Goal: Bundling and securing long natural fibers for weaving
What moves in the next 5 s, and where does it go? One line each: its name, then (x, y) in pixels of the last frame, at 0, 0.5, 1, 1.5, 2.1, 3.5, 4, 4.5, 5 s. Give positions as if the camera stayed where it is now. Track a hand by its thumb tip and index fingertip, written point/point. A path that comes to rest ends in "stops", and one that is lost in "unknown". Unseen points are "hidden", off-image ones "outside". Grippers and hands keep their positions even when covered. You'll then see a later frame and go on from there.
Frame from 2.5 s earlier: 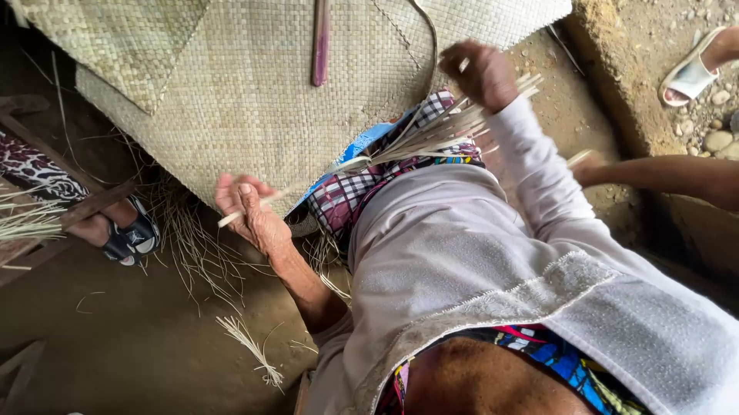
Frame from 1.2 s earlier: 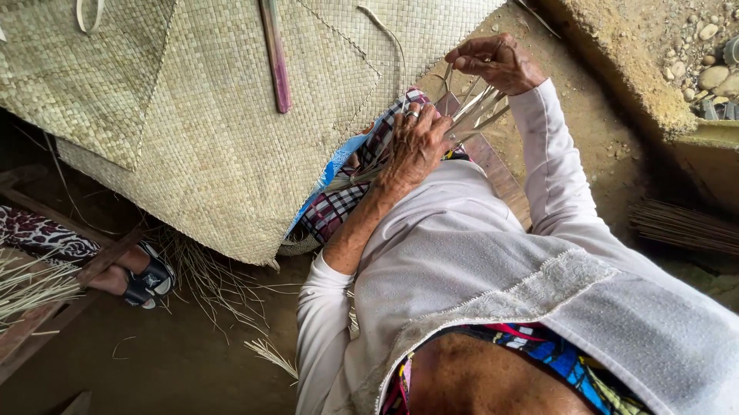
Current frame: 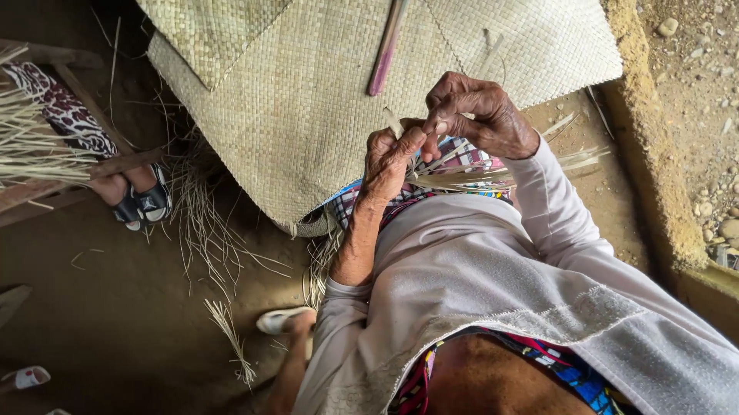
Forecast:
pale dried leaf strip: (398, 129) (368, 157) (360, 166) (355, 167) (357, 167) (356, 174) (387, 184) (389, 181) (402, 171)
left hand: (423, 130)/(436, 136) (409, 149)/(405, 152) (406, 152)/(399, 158) (405, 155)/(399, 159) (410, 154)/(401, 160) (403, 159)/(397, 166) (401, 160)/(392, 164) (407, 164)/(395, 164) (406, 180)/(402, 172)
right hand: (428, 131)/(428, 131) (413, 153)/(411, 153) (409, 158)/(404, 156) (405, 159)/(402, 160) (404, 159)/(402, 164) (402, 160)/(402, 167) (406, 148)/(401, 143) (389, 180)/(389, 177) (402, 164)/(399, 162)

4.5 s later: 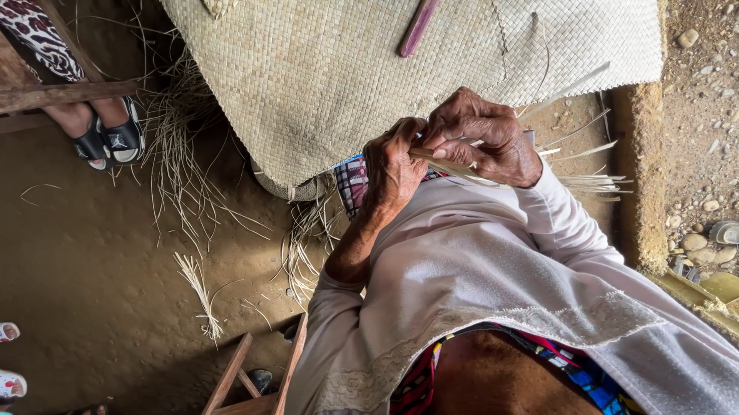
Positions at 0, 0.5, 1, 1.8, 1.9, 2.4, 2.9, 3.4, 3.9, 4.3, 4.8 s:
pale dried leaf strip: (423, 152) (439, 143) (433, 148) (428, 148) (428, 148) (424, 147) (396, 146) stops
left hand: (441, 136)/(428, 134) (439, 153)/(436, 144) (433, 150)/(430, 150) (429, 149)/(427, 149) stops
right hand: (430, 151)/(428, 148) (444, 134)/(440, 132) (440, 147)/(439, 144) (438, 145)/(436, 142) (437, 145)/(435, 141) (436, 146)/(430, 144) stops

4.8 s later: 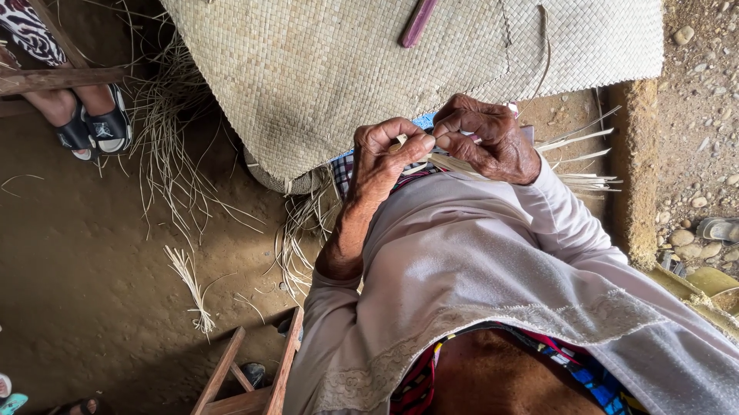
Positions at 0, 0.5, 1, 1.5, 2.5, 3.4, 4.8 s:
pale dried leaf strip: (402, 139) (395, 137) (394, 136) (393, 137) (393, 140) (394, 140) (389, 131)
left hand: (435, 142)/(429, 145) (434, 143)/(427, 147) (433, 142)/(425, 147) (432, 142)/(425, 147) (432, 143)/(424, 147) (429, 143)/(422, 146) (426, 127)/(423, 134)

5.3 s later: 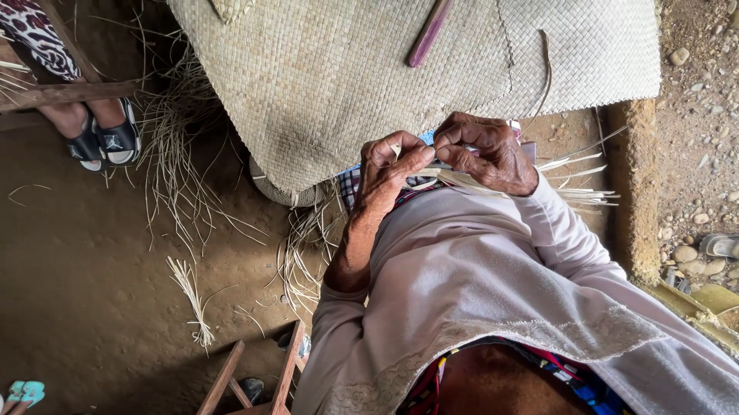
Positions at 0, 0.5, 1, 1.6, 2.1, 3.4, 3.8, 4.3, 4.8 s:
pale dried leaf strip: (396, 149) (394, 150) (392, 143) (392, 138) (394, 140) (402, 146) (400, 146) (396, 145) (382, 182)
left hand: (436, 153)/(427, 160) (433, 155)/(424, 162) (430, 155)/(424, 161) (431, 147)/(421, 155) (433, 152)/(423, 158) (438, 159)/(430, 164) (436, 161)/(427, 165) (435, 156)/(429, 162) (403, 151)/(403, 144)
right hand: (437, 152)/(434, 153) (438, 160)/(434, 159) (433, 157)/(430, 156) (433, 149)/(430, 150) (433, 154)/(433, 156) (444, 161)/(440, 161) (441, 160)/(437, 162) (438, 154)/(437, 160) (455, 142)/(454, 144)

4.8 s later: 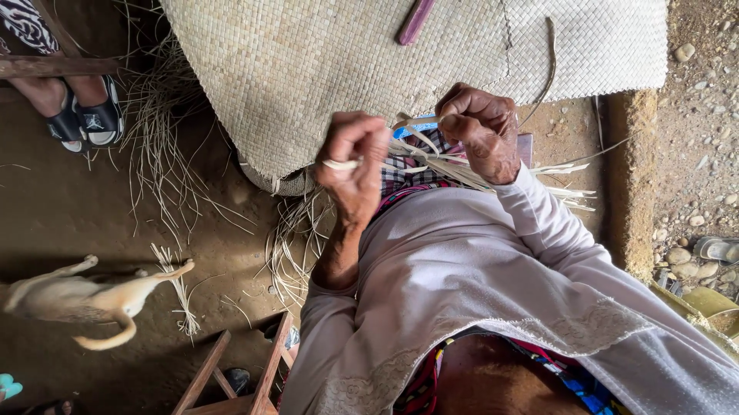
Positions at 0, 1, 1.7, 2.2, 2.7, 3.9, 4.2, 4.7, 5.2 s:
pale dried leaf strip: (360, 164) (384, 150) (439, 136) hidden hidden hidden hidden hidden hidden
pale dried leaf strip: hidden hidden hidden (559, 171) (555, 170) (571, 161) (537, 158) (506, 159) (490, 135)
left hand: (384, 129)/(383, 121) (396, 126)/(398, 127) (449, 139)/(406, 66) (492, 200)/(475, 200) (503, 193)/(522, 179) (573, 159)/(569, 174) (533, 164)/(535, 163) (521, 166)/(522, 150) (499, 140)/(503, 133)
right hand: (443, 122)/(442, 125) (426, 131)/(423, 133) (625, 165)/(614, 87) (595, 176)/(588, 176) (576, 175)/(575, 170) (610, 155)/(594, 148) (561, 158)/(567, 142) (531, 156)/(535, 152) (548, 118)/(547, 120)

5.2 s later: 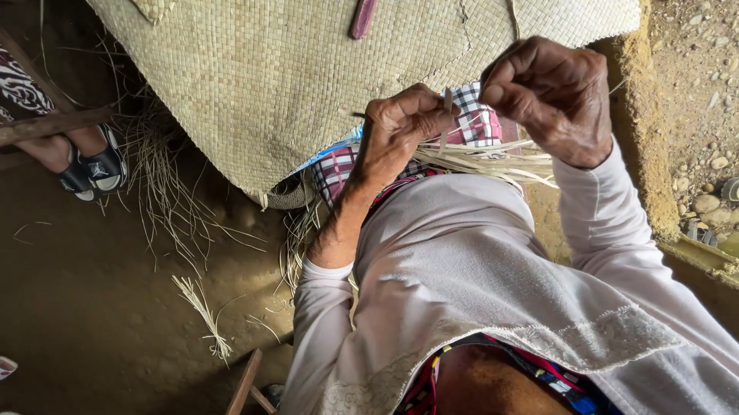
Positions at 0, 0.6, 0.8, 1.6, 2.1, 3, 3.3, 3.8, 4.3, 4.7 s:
pale dried leaf strip: (447, 115) (377, 97) (370, 100) (376, 140) stops
left hand: (452, 119)/(456, 111) (364, 78)/(373, 76) (348, 77)/(357, 76) (366, 131)/(365, 136) (371, 137)/(369, 147) (374, 140)/(368, 155) (376, 138)/(371, 151) (375, 136)/(370, 150) (375, 126)/(375, 144) (374, 129)/(376, 147)
right hand: (489, 88)/(492, 90) (390, 147)/(385, 149) (391, 145)/(388, 149) (377, 135)/(374, 132) (375, 146)/(377, 144) (377, 140)/(379, 142) (374, 139)/(376, 141) (377, 136)/(380, 141) stops

